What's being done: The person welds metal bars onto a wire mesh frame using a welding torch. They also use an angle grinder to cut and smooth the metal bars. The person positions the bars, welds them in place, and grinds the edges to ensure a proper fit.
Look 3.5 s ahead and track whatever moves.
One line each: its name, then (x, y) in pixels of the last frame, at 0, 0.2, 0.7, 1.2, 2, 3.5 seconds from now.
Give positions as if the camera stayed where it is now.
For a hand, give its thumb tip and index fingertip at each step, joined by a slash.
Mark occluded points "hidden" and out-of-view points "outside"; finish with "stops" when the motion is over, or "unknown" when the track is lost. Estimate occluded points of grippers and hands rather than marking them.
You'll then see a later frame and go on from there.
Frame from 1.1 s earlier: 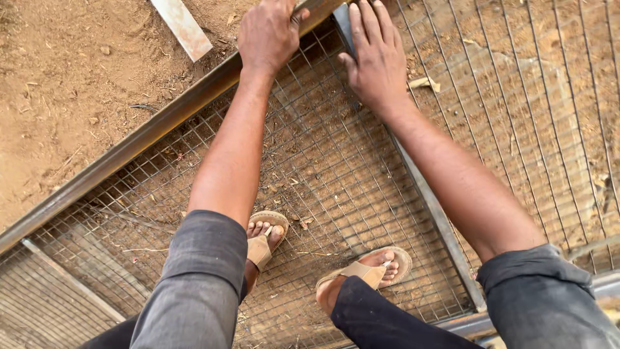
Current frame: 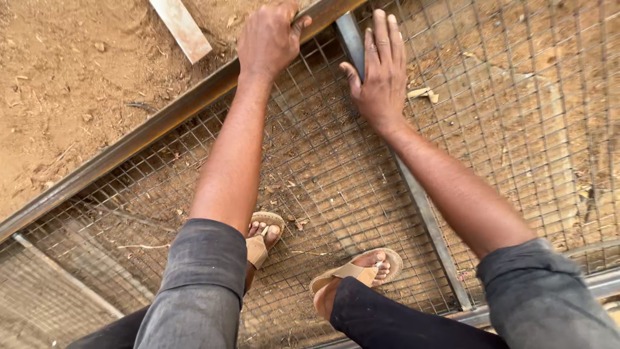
metal frame with wire mesh: (373, 174) (370, 177) (363, 176) (357, 170) (370, 187) (369, 209)
left hand: (310, 21)/(293, 16) (315, 20)/(291, 17) (315, 25)/(293, 28) (314, 20)/(290, 26) (318, 36)/(288, 24) (306, 43)/(289, 19)
right hand: (344, 65)/(372, 29) (346, 69)/(390, 31) (351, 79)/(375, 49) (350, 76)/(372, 51) (354, 79)/(375, 51) (384, 136)/(402, 131)

